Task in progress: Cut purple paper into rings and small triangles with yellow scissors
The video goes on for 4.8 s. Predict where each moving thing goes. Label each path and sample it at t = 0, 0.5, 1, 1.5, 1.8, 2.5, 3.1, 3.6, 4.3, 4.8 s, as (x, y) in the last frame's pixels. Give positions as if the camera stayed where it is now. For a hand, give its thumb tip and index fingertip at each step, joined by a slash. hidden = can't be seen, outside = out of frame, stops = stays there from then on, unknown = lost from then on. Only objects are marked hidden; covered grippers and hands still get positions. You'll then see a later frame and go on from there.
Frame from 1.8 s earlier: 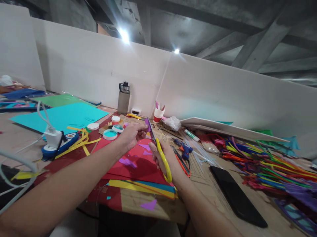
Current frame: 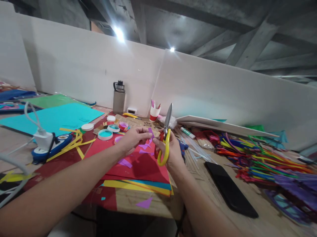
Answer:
yellow-handled scissors: (165, 136) (164, 136) (156, 144) (155, 144) (155, 144) (154, 144) (154, 144) (154, 145) (155, 144) (149, 150)
small purple paper piece: (151, 133) (150, 132) (139, 121) stops
left hand: (154, 135)/(150, 137) (153, 134)/(149, 136) (139, 121)/(138, 123) (140, 122)/(138, 123) (140, 122)/(140, 123) (140, 121)/(139, 123) (140, 122)/(139, 123) (140, 123)/(140, 124) stops
right hand: (153, 139)/(160, 132) (152, 137)/(158, 131) (149, 140)/(150, 145) (146, 143)/(148, 147) (146, 143)/(147, 146) (145, 144)/(147, 147) (143, 144)/(145, 146) (143, 144)/(145, 147) (145, 144)/(150, 151) (151, 154)/(151, 150)

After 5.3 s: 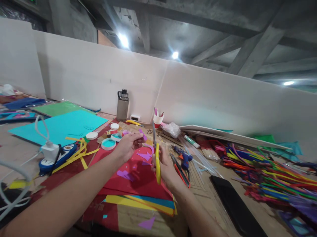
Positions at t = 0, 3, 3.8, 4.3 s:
yellow-handled scissors: (157, 151) hidden (165, 149) (163, 151)
small purple paper piece: (143, 135) (146, 142) (156, 152) (156, 153)
left hand: (143, 134)/(143, 136) (147, 144)/(144, 145) (152, 157)/(152, 158) (154, 156)/(153, 159)

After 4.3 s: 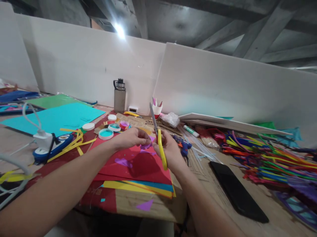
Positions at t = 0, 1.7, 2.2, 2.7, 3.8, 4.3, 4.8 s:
yellow-handled scissors: (159, 136) hidden hidden (157, 142) (150, 150) stops
small purple paper piece: (152, 139) (144, 128) (144, 128) (140, 125) (139, 124) (138, 123) (134, 119)
left hand: (151, 142)/(149, 146) (147, 125)/(144, 128) (147, 125)/(145, 128) (143, 121)/(140, 125) (142, 125)/(141, 127) (139, 122)/(140, 125) (135, 118)/(137, 121)

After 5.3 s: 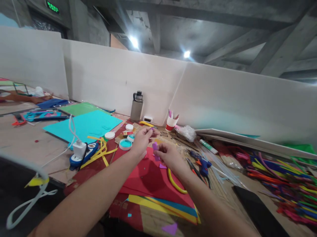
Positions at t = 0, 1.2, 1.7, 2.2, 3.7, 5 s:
yellow-handled scissors: (173, 178) (173, 178) (173, 178) hidden (176, 157) (178, 158)
bunch of purple paper cutouts: (156, 147) (129, 152) (90, 172) (94, 169) stops
purple paper offcuts: (162, 165) (162, 165) (162, 165) (162, 165) (162, 165) (155, 195)
small red cup with purple lining: hidden hidden (140, 153) (140, 153) (149, 151) (148, 139)
left hand: (155, 129)/(155, 131) (201, 226)/(205, 234) (192, 236)/(197, 231) (186, 168)/(194, 171) (151, 146)/(145, 148) (146, 133)/(144, 138)
right hand: (154, 152)/(155, 153) (130, 155)/(131, 158) (92, 178)/(99, 175) (141, 145)/(140, 147) (180, 161)/(180, 154) (161, 158)/(160, 149)

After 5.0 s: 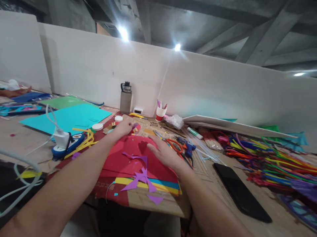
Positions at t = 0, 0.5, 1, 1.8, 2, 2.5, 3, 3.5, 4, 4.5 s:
small red cup with purple lining: (136, 128) (134, 127) (133, 120) (137, 132) (139, 134) (139, 134) (134, 119) (132, 115) (151, 132) (160, 133)
red paper sheet: (139, 159) (139, 159) (139, 159) (138, 167) (137, 168) stops
left hand: (134, 123)/(132, 128) (130, 124)/(132, 129) (133, 118)/(131, 122) (139, 129)/(139, 132) (141, 131)/(140, 136) (142, 131)/(140, 135) (135, 119)/(136, 121) (132, 111)/(131, 117) (149, 128)/(150, 125) (160, 142)/(161, 128)
right hand: (147, 144)/(147, 136) (130, 148)/(131, 138) (129, 144)/(128, 137) (125, 165)/(125, 149) (125, 178)/(125, 159) (143, 168)/(146, 154) (138, 152)/(136, 140) outside/(78, 231) (151, 130)/(151, 131) (156, 134)/(154, 133)

